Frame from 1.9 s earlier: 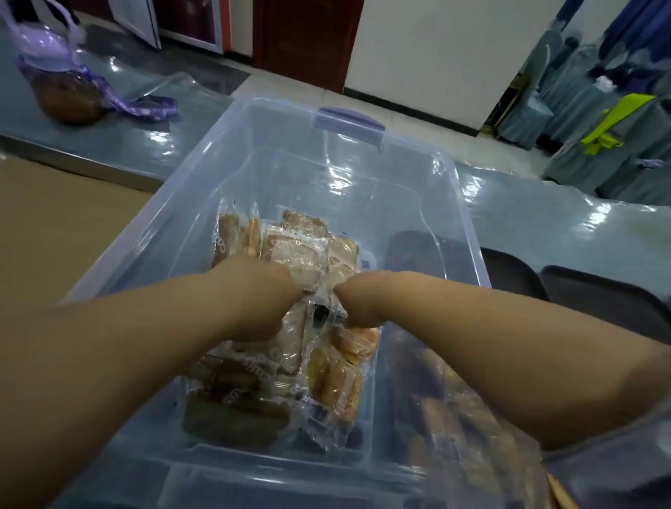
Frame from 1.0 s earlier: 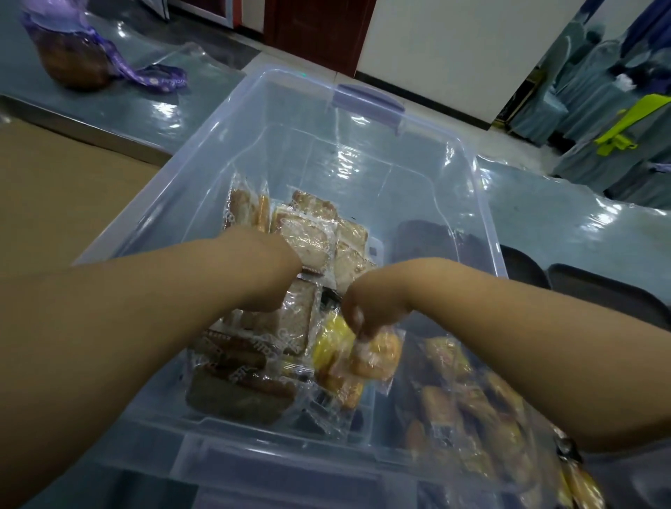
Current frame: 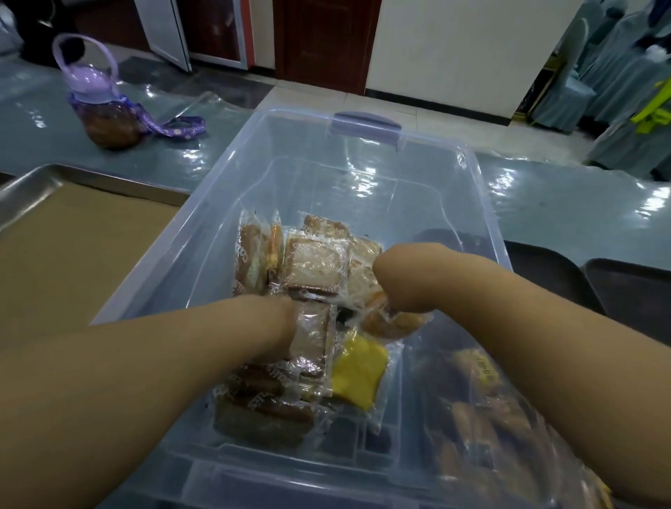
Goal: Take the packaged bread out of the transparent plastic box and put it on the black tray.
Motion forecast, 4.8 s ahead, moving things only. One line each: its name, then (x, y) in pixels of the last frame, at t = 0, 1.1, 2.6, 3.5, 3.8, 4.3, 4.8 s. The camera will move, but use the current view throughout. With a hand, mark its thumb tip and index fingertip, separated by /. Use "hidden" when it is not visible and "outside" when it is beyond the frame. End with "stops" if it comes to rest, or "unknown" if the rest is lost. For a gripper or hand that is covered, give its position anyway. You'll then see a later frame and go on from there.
small wrapped golden buns: (392, 319) (385, 290) (393, 273) outside outside (617, 419) (612, 437)
wrapped brown bread slice: (310, 339) (314, 351) (334, 281) outside outside outside outside
left hand: (281, 340)/(282, 313) (283, 321)/(290, 296) (316, 236)/(303, 239) outside outside (670, 376)/(664, 384) outside
right hand: (396, 290)/(403, 290) (409, 257)/(410, 265) (413, 248)/(416, 247) outside outside outside outside

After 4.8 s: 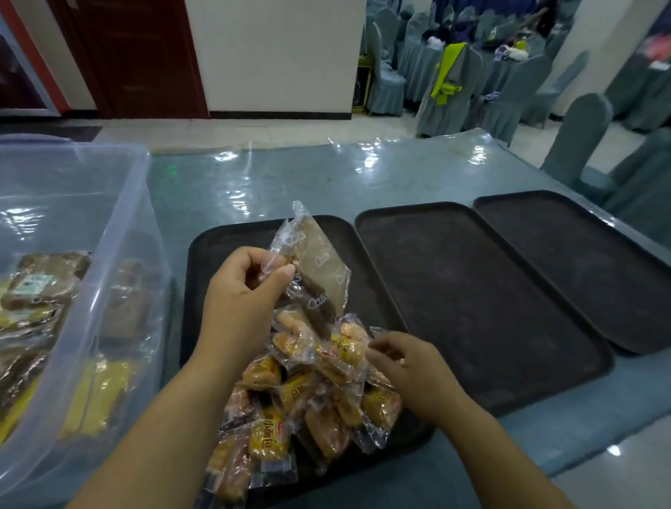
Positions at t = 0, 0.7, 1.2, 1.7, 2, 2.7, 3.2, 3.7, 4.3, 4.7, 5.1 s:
wrapped brown bread slice: (312, 270) (472, 356) (458, 375) stops
wrapped brown bread slice with label: outside outside outside outside outside outside outside outside outside outside (1, 427)
left hand: (291, 263)/(289, 268) (450, 326)/(449, 328) (439, 342)/(420, 324) (422, 342)/(407, 317) (310, 407)/(289, 368) outside outside outside outside outside outside
right hand: (366, 352)/(362, 348) (497, 348)/(488, 333) (481, 370)/(484, 367) (454, 341)/(444, 322) (360, 381)/(349, 339) outside outside outside/(14, 291) (34, 280)/(61, 266) (67, 276)/(73, 268) (80, 279)/(65, 277)

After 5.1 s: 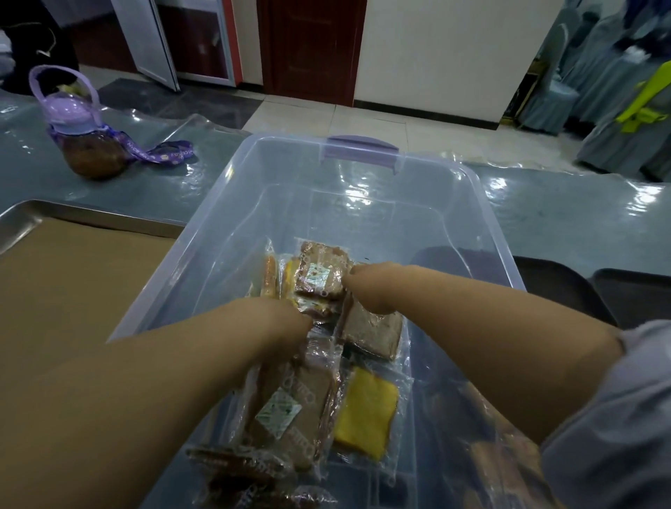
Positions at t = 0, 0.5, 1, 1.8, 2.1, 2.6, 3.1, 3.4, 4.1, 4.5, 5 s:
wrapped brown bread slice with label: (290, 411) (302, 393) (294, 368) (296, 372) (306, 369) (318, 382) hidden hidden outside outside outside
pair of wrapped brown bread slices: (371, 329) (365, 297) (343, 282) (353, 292) (377, 282) (450, 331) hidden hidden outside outside outside
left hand: (290, 346)/(299, 331) (288, 325)/(306, 319) (282, 309)/(293, 302) (273, 313)/(292, 306) (273, 311)/(284, 316) (306, 269)/(295, 278) outside outside outside outside outside
right hand: (372, 290)/(347, 280) (372, 244)/(360, 250) (320, 244)/(313, 248) (356, 237)/(343, 245) (407, 230)/(396, 228) (547, 259)/(515, 287) unknown

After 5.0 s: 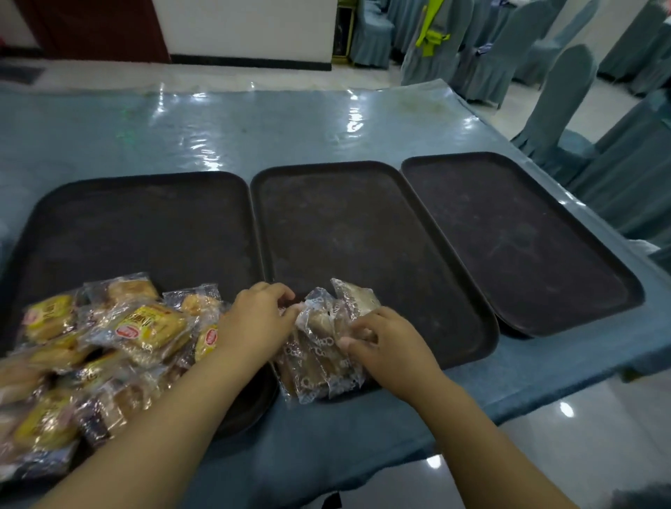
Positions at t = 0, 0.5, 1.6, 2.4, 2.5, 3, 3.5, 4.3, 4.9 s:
wrapped brown bread slice with label: (325, 346) (299, 392) hidden hidden hidden hidden hidden hidden hidden
pair of wrapped brown bread slices: (356, 313) (343, 349) hidden hidden hidden hidden hidden hidden hidden
left hand: (301, 301)/(294, 292) (136, 340)/(132, 316) unknown
right hand: (342, 335)/(347, 320) (213, 324)/(216, 307) outside outside outside outside outside outside outside

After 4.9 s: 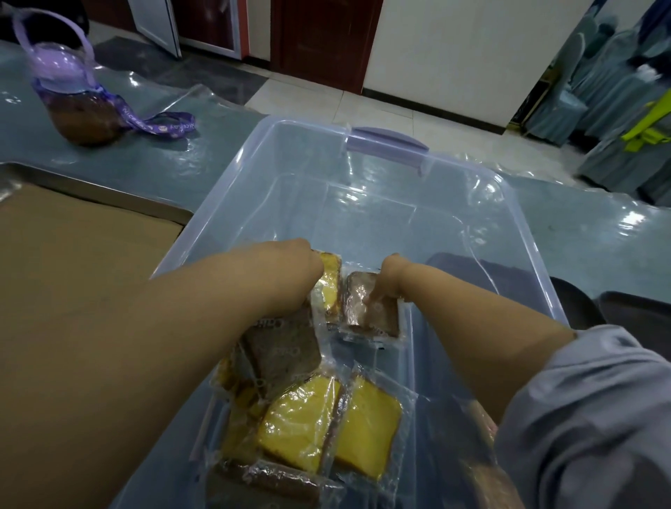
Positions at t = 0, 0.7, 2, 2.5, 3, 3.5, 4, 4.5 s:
wrapped brown bread slices: (281, 346) (279, 351) (282, 363) (305, 343) (433, 367) hidden outside outside
wrapped brown bread slices: (371, 304) (404, 320) hidden (376, 455) (516, 356) outside outside outside
left hand: (295, 281)/(299, 283) (293, 283)/(293, 281) (302, 308)/(312, 298) (299, 292)/(294, 294) (409, 279)/(400, 274) unknown
right hand: (371, 303)/(387, 292) (414, 299)/(432, 289) (330, 468)/(319, 450) (433, 424)/(433, 424) (643, 354)/(620, 381) unknown

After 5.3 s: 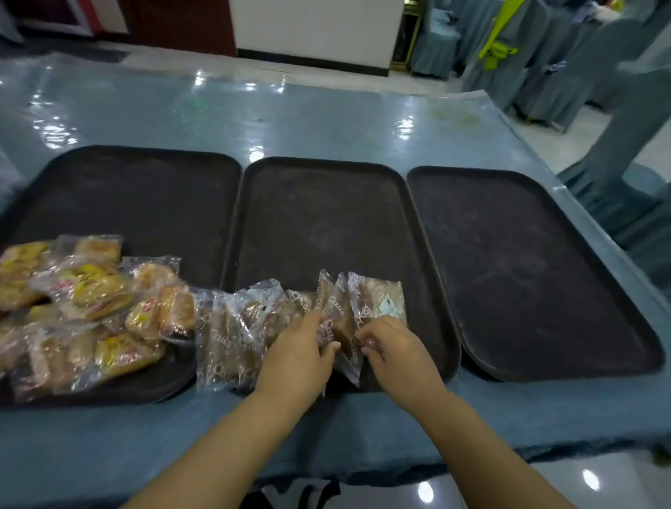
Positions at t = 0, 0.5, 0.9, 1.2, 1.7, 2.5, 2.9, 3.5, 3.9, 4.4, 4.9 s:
wrapped brown bread slices: (335, 323) (302, 340) (302, 340) (302, 340) hidden hidden hidden hidden hidden hidden hidden
wrapped brown bread slices: (375, 310) (336, 334) (351, 325) (351, 325) hidden hidden hidden hidden hidden hidden hidden
left hand: (338, 335)/(328, 308) (251, 324)/(246, 299) outside outside outside outside outside outside outside outside outside
right hand: (366, 349)/(358, 341) (320, 311)/(320, 302) (22, 315)/(25, 309) outside outside outside outside outside outside outside outside

